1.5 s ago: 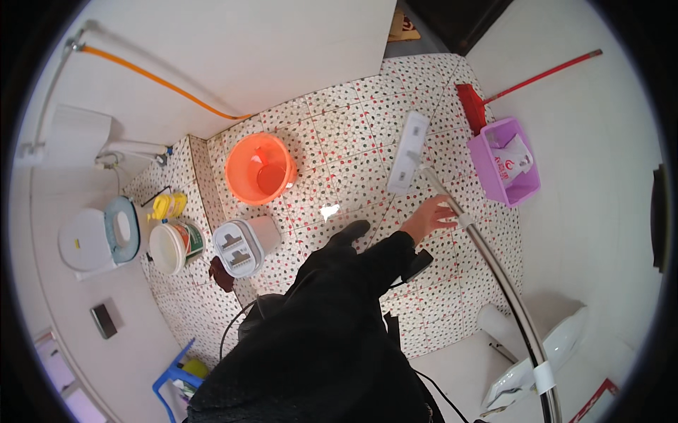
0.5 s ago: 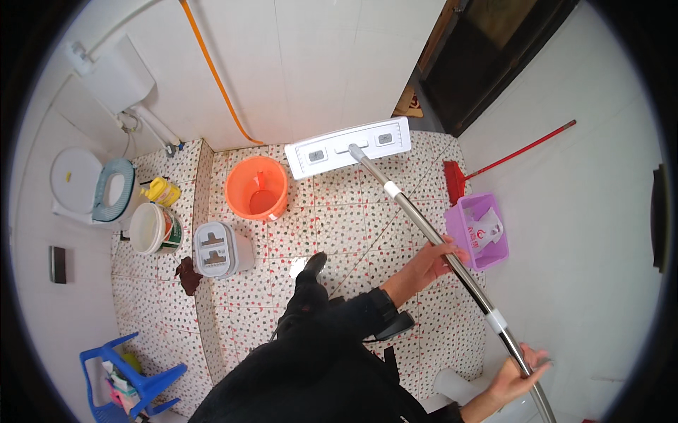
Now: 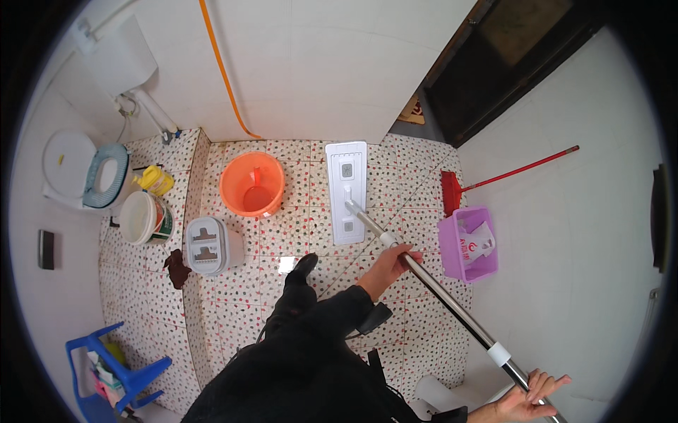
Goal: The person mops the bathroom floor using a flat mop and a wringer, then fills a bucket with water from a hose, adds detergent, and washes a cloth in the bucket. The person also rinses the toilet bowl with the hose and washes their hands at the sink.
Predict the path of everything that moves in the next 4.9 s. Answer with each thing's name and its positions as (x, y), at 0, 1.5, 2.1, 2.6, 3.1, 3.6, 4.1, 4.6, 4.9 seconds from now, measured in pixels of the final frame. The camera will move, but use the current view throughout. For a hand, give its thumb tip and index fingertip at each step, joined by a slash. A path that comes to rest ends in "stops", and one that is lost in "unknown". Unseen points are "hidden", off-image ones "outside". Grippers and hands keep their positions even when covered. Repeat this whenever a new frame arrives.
flat mop with steel handle: (403, 254) (424, 255) (425, 266) (406, 273) (369, 260) (301, 183) (284, 171) (281, 172) (292, 182)
left hand: (408, 244)/(412, 248) (399, 292)/(416, 267) (403, 304)/(417, 283) (388, 309)/(396, 286) (356, 285)/(358, 262) (305, 206)/(302, 193) (285, 188)/(285, 187) (255, 203)/(258, 204) (258, 197)/(263, 198)
right hand: (555, 412)/(566, 382) (534, 309)/(523, 298) (527, 328)/(517, 317) (515, 322)/(502, 318) (493, 292)/(476, 290) (394, 155)/(384, 163) (330, 138)/(321, 141) (318, 139)/(313, 143) (325, 140)/(323, 147)

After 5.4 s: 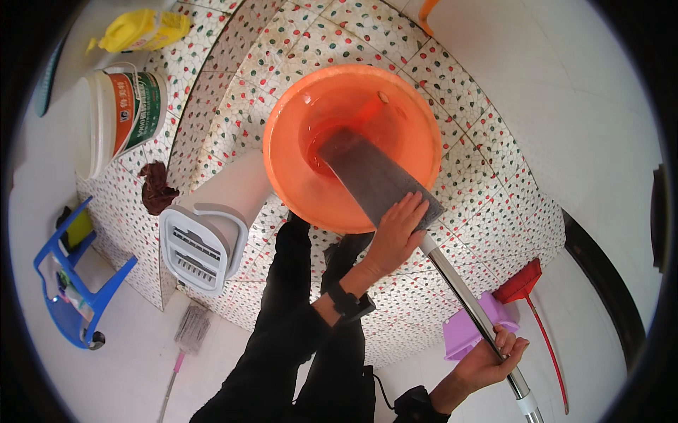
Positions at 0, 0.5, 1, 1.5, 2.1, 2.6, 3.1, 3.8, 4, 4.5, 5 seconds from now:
flat mop with steel handle: (428, 245) (424, 245) (422, 233) (604, 116) (201, 272) (245, 237) (195, 254) (161, 279) (153, 277) (175, 248) (191, 268)
red plastic water scoop: (360, 119) (360, 119) (360, 119) (360, 119) (360, 119) (368, 144) (377, 125) (375, 176) (353, 163) (376, 128) (381, 147)
left hand: (420, 233)/(425, 204) (415, 219)/(422, 196) (400, 193)/(388, 156) unknown
right hand: (529, 343)/(513, 352) (523, 343)/(514, 348) (534, 328)/(539, 318) (386, 165)/(412, 97) (380, 132)/(374, 118) (387, 162)/(388, 159) (387, 167)/(389, 139) (401, 270)/(416, 219) (384, 281)/(400, 228) (388, 177)/(390, 150) (405, 206)/(415, 167)

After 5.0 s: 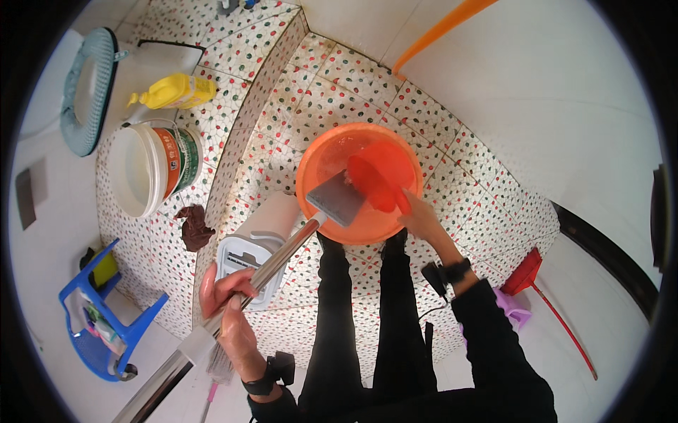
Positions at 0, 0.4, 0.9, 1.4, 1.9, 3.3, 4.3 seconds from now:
flat mop with steel handle: (284, 254) (276, 273) (258, 255) (400, 195) (432, 313) hidden outside
red plastic water scoop: (379, 178) (379, 188) (372, 165) (373, 148) (373, 148) (373, 148) hidden
left hand: (235, 300)/(212, 261) (257, 296)/(234, 260) (228, 256)/(214, 226) (409, 237)/(375, 170) (433, 362)/(388, 315) unknown
right hand: (402, 217)/(405, 188) (411, 262)/(416, 224) (385, 210)/(387, 185) (374, 212)/(374, 170) (388, 291)/(391, 247) unknown

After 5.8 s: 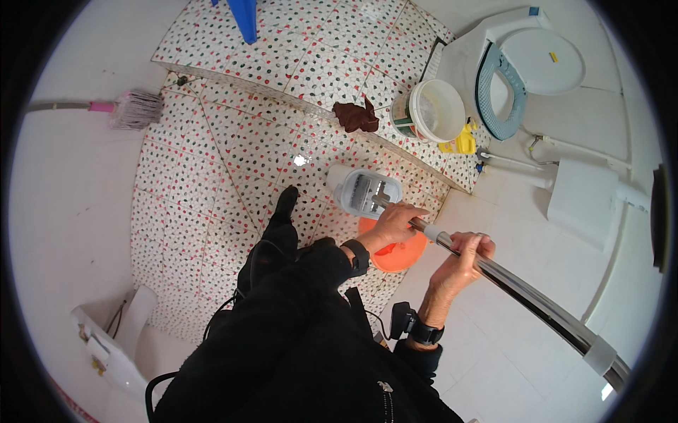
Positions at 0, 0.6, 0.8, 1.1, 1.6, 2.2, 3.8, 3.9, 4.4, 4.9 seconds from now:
flat mop with steel handle: (431, 232) (418, 236) (420, 238) (408, 243) (384, 257) (406, 255) (431, 250) (436, 254) (412, 253) (404, 246)
grey mop wringer bucket: (364, 191) (364, 191) (356, 196) (341, 199) (328, 198) stops
left hand: (415, 227)/(428, 211) (405, 227)/(413, 222) (406, 233)/(416, 225) (396, 236)/(407, 224) (373, 246)/(385, 232) (388, 240)/(404, 231) (401, 238)/(413, 225) (406, 237)/(417, 224) (469, 275)/(496, 258) (477, 265)/(507, 246)
right hand: (475, 235)/(480, 237) (451, 241)/(457, 238) (463, 247)/(467, 244) (448, 247)/(456, 244) (406, 267)/(424, 254) (430, 276)/(448, 251) (509, 302)/(542, 241) (523, 308)/(553, 247) unknown

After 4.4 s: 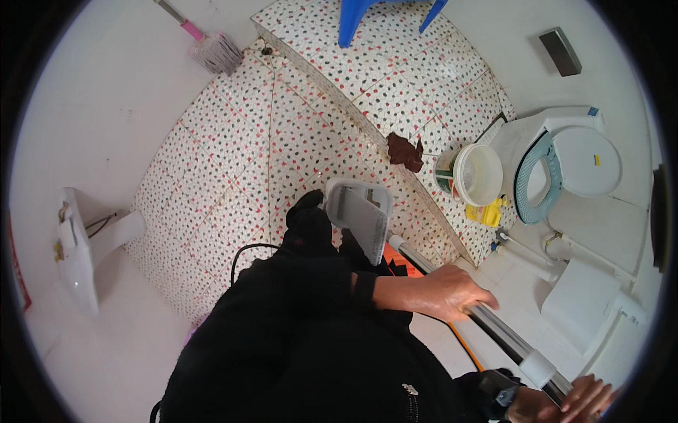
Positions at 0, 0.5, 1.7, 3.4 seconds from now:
flat mop with steel handle: (424, 264) (420, 253) (439, 274) (439, 301)
left hand: (463, 313)/(493, 304) (477, 301)/(510, 290) (437, 281)/(477, 264) (441, 299)/(490, 289)

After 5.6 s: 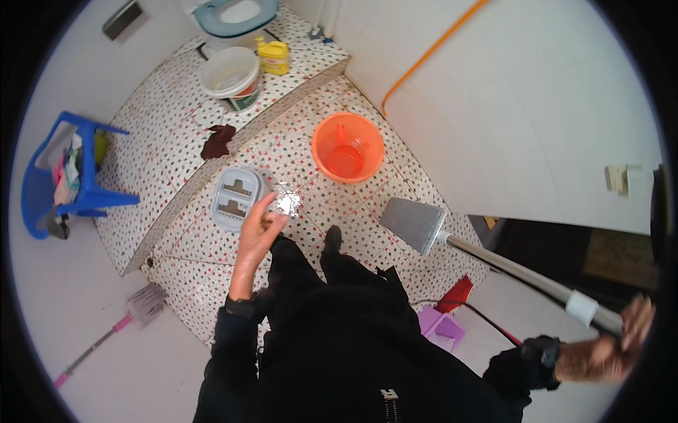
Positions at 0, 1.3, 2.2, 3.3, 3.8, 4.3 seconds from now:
flat mop with steel handle: (493, 259) (544, 189) (512, 199) (471, 210) (471, 210) hidden
left hand: (286, 219)/(277, 196) (279, 228)/(272, 220) (264, 281)/(261, 283) (262, 290)/(264, 294) (227, 238)/(228, 240) (259, 235)/(261, 239)

